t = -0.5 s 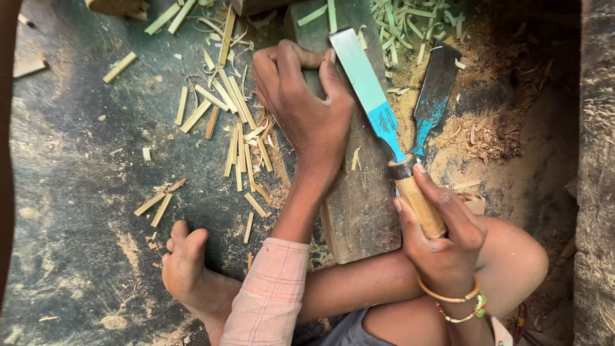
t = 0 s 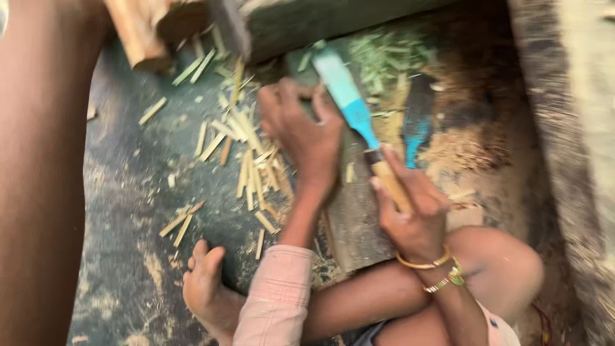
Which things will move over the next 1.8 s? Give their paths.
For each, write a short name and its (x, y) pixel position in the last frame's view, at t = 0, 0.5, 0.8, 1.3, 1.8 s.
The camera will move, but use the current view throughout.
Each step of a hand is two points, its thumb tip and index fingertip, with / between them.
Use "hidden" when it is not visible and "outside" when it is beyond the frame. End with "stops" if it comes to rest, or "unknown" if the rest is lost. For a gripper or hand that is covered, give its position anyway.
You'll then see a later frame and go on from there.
blue-bladed chisel with wooden handle: (366, 133) (421, 88) (412, 122) (406, 138) (392, 143)
left hand: (321, 94)/(306, 94) (315, 73)/(316, 54) (323, 79)/(327, 58) (321, 71)/(317, 64) (326, 76)/(319, 70)
right hand: (380, 179)/(390, 146) (415, 166)/(435, 127) (419, 181)/(439, 142) (416, 194)/(433, 156) (403, 196)/(421, 160)

